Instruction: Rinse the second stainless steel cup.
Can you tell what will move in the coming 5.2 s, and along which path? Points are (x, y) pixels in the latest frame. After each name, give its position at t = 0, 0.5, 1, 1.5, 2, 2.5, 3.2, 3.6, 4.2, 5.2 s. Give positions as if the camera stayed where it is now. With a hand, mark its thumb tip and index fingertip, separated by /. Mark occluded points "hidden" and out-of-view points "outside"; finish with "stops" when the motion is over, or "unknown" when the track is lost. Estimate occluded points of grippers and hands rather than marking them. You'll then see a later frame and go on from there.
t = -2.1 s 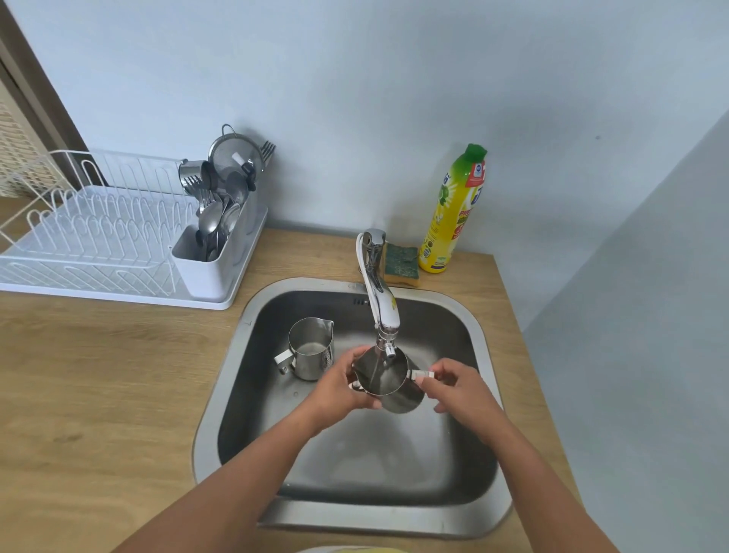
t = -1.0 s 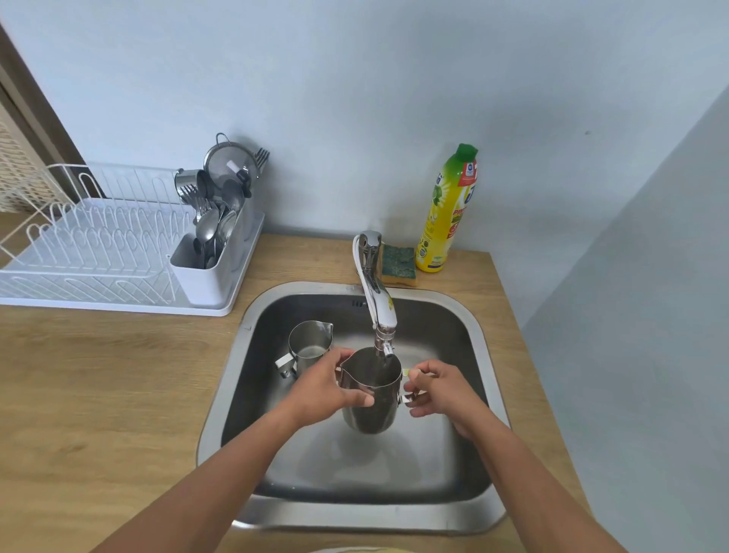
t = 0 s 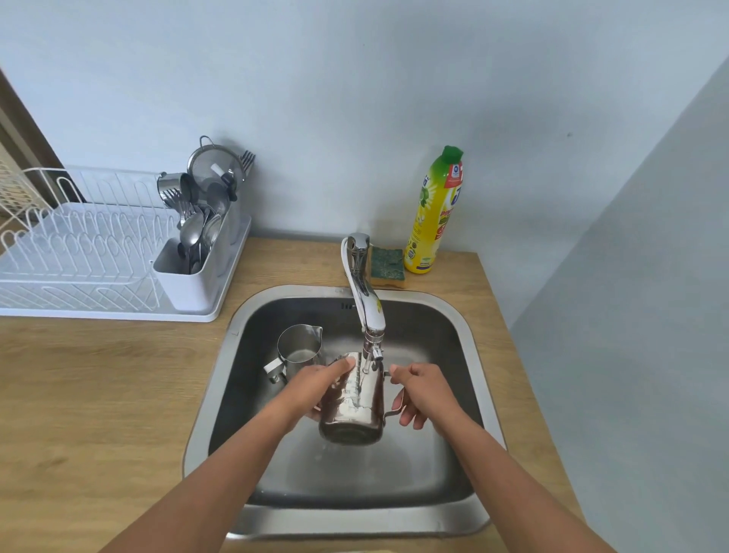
large stainless steel cup: (353, 398) (359, 414) (368, 413) (381, 398) (366, 361) (349, 355) (358, 421) (385, 398) (360, 392) (359, 391)
left hand: (351, 359)/(351, 382) (354, 369)/(351, 408) (352, 395)/(349, 398) (361, 416)/(356, 382) (356, 393)/(349, 347) (349, 382)/(336, 330) (347, 398)/(335, 391) (373, 409)/(357, 381) (354, 411)/(342, 373) (359, 391)/(342, 358)
right hand: (394, 368)/(393, 384) (390, 386)/(394, 403) (390, 369)/(395, 389) (398, 368)/(403, 380) (399, 364)/(395, 368) (381, 369)/(374, 374) (387, 380)/(391, 398) (409, 367)/(412, 381) (396, 383)/(393, 390) (400, 374)/(396, 382)

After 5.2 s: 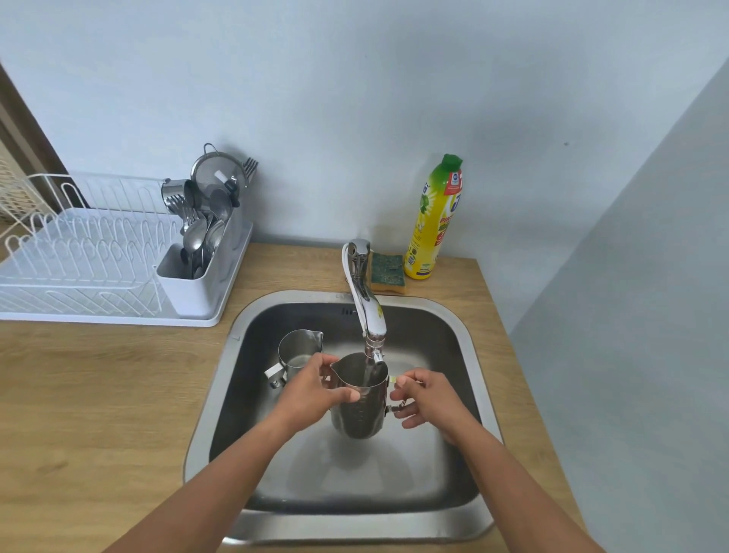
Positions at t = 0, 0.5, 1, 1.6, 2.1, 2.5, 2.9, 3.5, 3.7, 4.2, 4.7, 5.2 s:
large stainless steel cup: (360, 396) (359, 400) (358, 409) (361, 415) (375, 404) (366, 400) (355, 406) (360, 409) (364, 412) (377, 408) (377, 404) (395, 403)
left hand: (360, 396)/(342, 363) (357, 388)/(341, 369) (347, 364)/(339, 395) (354, 372)/(342, 402) (369, 423)/(351, 385) (366, 411)/(346, 377) (357, 379)/(342, 363) (349, 366)/(339, 390) (342, 346)/(337, 350) (342, 270)/(371, 240) (324, 300)/(313, 269) (288, 386)/(284, 398)
right hand: (401, 379)/(396, 387) (396, 375)/(392, 379) (395, 374)/(392, 385) (397, 380)/(392, 392) (408, 390)/(407, 395) (403, 386)/(402, 392) (393, 380)/(383, 380) (397, 386)/(398, 406) (400, 392)/(401, 409) (412, 389)/(413, 406) (419, 380)/(411, 400) (425, 387)/(421, 396)

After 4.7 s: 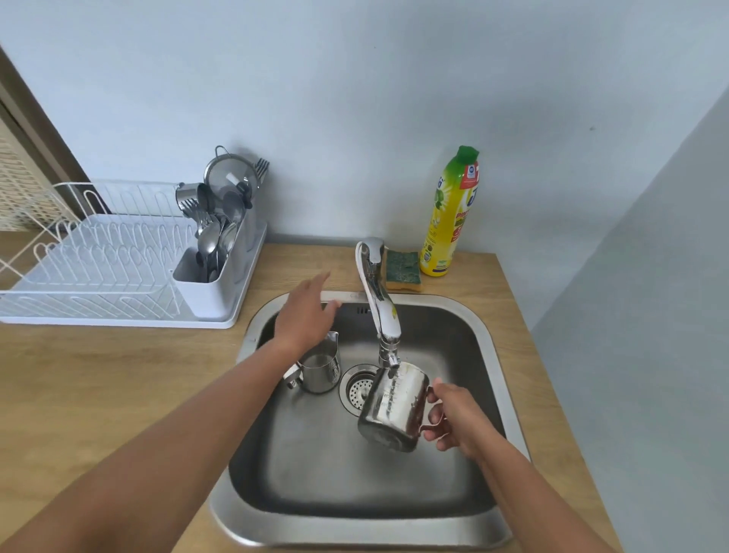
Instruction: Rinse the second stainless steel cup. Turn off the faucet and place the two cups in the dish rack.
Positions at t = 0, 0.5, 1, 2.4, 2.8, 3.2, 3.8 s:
large stainless steel cup: (394, 406) (412, 406) (418, 412) (445, 463) (341, 445) (127, 280) (101, 214)
small stainless steel cup: (318, 365) (310, 366) (322, 396) (293, 515) outside outside outside
left hand: (339, 301)/(327, 269) (305, 387)/(301, 399) (322, 381)/(331, 400) (290, 440)/(299, 458) (180, 418)/(189, 437) outside outside
right hand: (437, 382)/(429, 403) (443, 389)/(439, 399) (428, 401)/(422, 422) (487, 467)/(470, 476) (422, 437)/(394, 482) (167, 280)/(147, 294) (100, 253)/(105, 251)

